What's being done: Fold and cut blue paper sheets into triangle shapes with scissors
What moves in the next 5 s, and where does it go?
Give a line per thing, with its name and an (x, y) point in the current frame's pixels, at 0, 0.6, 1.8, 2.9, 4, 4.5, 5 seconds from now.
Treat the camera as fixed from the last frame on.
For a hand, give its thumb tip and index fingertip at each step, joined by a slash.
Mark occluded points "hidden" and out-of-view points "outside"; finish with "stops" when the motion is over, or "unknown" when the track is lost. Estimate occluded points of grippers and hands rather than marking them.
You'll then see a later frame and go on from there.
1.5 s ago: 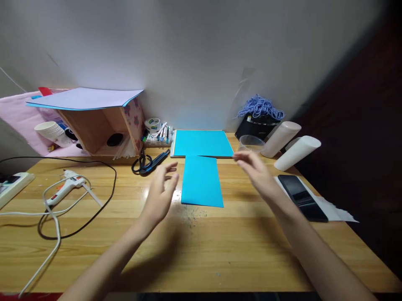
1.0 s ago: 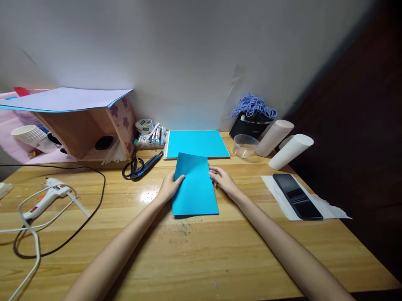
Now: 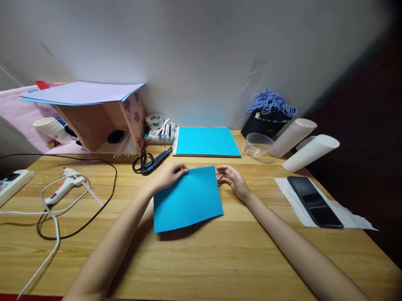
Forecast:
blue paper sheet: (188, 199) (200, 211) (201, 200) (202, 182) (202, 185) (204, 184) (204, 178)
left hand: (188, 170)/(189, 173) (202, 184)/(204, 185) (193, 176)/(195, 177) unknown
right hand: (224, 171)/(217, 169) (210, 184)/(209, 185) (218, 174)/(216, 175) (227, 167)/(224, 167) (226, 168)/(223, 169) (223, 166)/(220, 170) (224, 182)/(215, 182)

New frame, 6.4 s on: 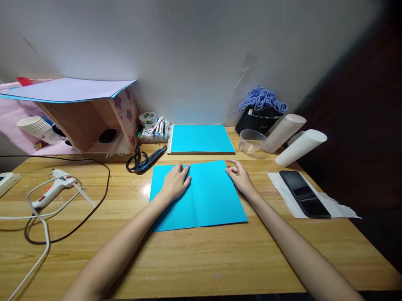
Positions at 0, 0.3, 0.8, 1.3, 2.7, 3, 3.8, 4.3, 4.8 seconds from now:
blue paper sheet: (197, 195) (195, 196) (197, 196) (198, 195) (197, 198) (198, 194) (199, 189) (200, 185) (201, 182)
right hand: (227, 169)/(227, 162) (226, 171)/(223, 172) (227, 170)/(227, 169) (228, 171)/(228, 171) (226, 184)/(238, 191) (228, 180)/(233, 187) (229, 176)/(241, 182) (229, 177)/(228, 180) (230, 177)/(232, 183)

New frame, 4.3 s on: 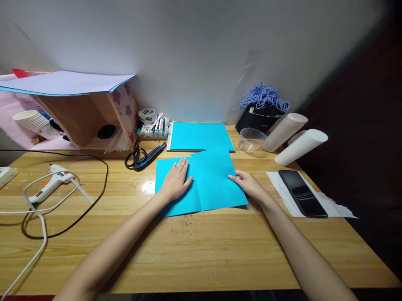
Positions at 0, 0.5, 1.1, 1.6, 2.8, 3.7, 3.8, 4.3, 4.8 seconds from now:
blue paper sheet: (199, 183) (199, 180) (201, 179) (204, 180) (181, 180) (196, 161) (204, 164) (226, 158) (244, 153)
left hand: (193, 177)/(190, 162) (195, 182)/(194, 166) (197, 186)/(197, 170) (199, 187)/(197, 171) (174, 175)/(168, 165) (183, 161)/(184, 150) (188, 167)/(187, 154) (188, 162)/(189, 157) (184, 149)/(182, 146)
right hand: (228, 176)/(227, 178) (229, 175)/(230, 181) (232, 184)/(232, 186) (235, 191)/(241, 191) (209, 186)/(207, 179) (215, 182)/(215, 170) (218, 180)/(217, 172) (237, 166)/(235, 165) (257, 160)/(254, 157)

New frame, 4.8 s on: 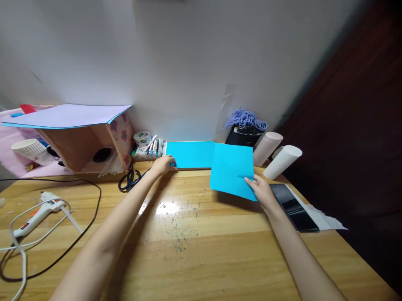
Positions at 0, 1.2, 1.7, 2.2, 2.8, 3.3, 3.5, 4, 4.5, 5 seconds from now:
blue paper sheet: (232, 171) (233, 185) (228, 191) stops
blue paper sheet: (190, 155) (190, 163) (186, 204) (221, 170) (179, 204) (181, 203) (187, 204) (190, 208) (190, 210) (187, 222)
left hand: (177, 169)/(176, 165) (176, 188)/(177, 185) (189, 253)/(190, 248) (166, 202)/(167, 196) (168, 202)/(171, 197) (169, 203)/(176, 200) (169, 202)/(177, 202) (173, 205)/(181, 204) (175, 207)/(182, 203) (173, 211)/(179, 210)
right hand: (244, 177)/(243, 174) (240, 183)/(241, 181) (217, 191)/(220, 196) (245, 179)/(254, 193) (202, 222)/(186, 209) (195, 230)/(190, 203) (204, 207)/(201, 192) (199, 209)/(197, 200) (199, 211)/(198, 199) (200, 210)/(198, 203)

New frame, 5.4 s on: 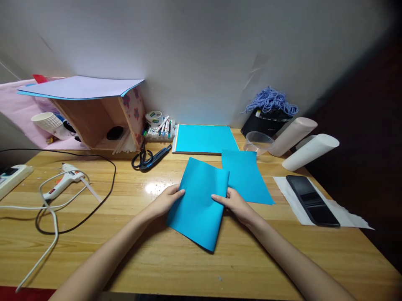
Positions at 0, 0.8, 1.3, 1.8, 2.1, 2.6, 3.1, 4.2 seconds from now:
blue paper sheet: (199, 203) (198, 202) (198, 202) (199, 198) (198, 200) (194, 210) (193, 213) (190, 220)
left hand: (186, 190)/(191, 187) (186, 188)/(185, 193) (184, 186)/(182, 191) (181, 185)/(179, 191) (183, 185)/(179, 192) (183, 183)/(181, 190) stops
right hand: (214, 195)/(210, 187) (214, 193)/(209, 187) (213, 195)/(210, 186) (215, 190)/(213, 187) (221, 185)/(222, 189) (217, 189)/(222, 193) (216, 189)/(217, 193) (214, 190)/(215, 193)

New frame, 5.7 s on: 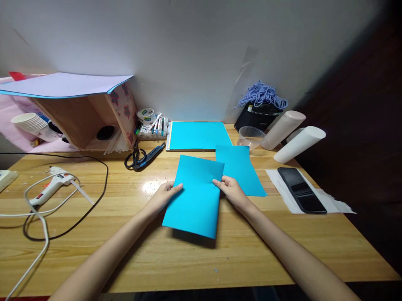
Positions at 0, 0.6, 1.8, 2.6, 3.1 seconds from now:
blue paper sheet: (195, 196) (196, 185) (198, 174) (193, 169) (195, 172)
right hand: (213, 180)/(223, 187) (212, 182)/(214, 187) (209, 188)/(208, 194) (207, 194)/(212, 203) (207, 193)/(210, 199)

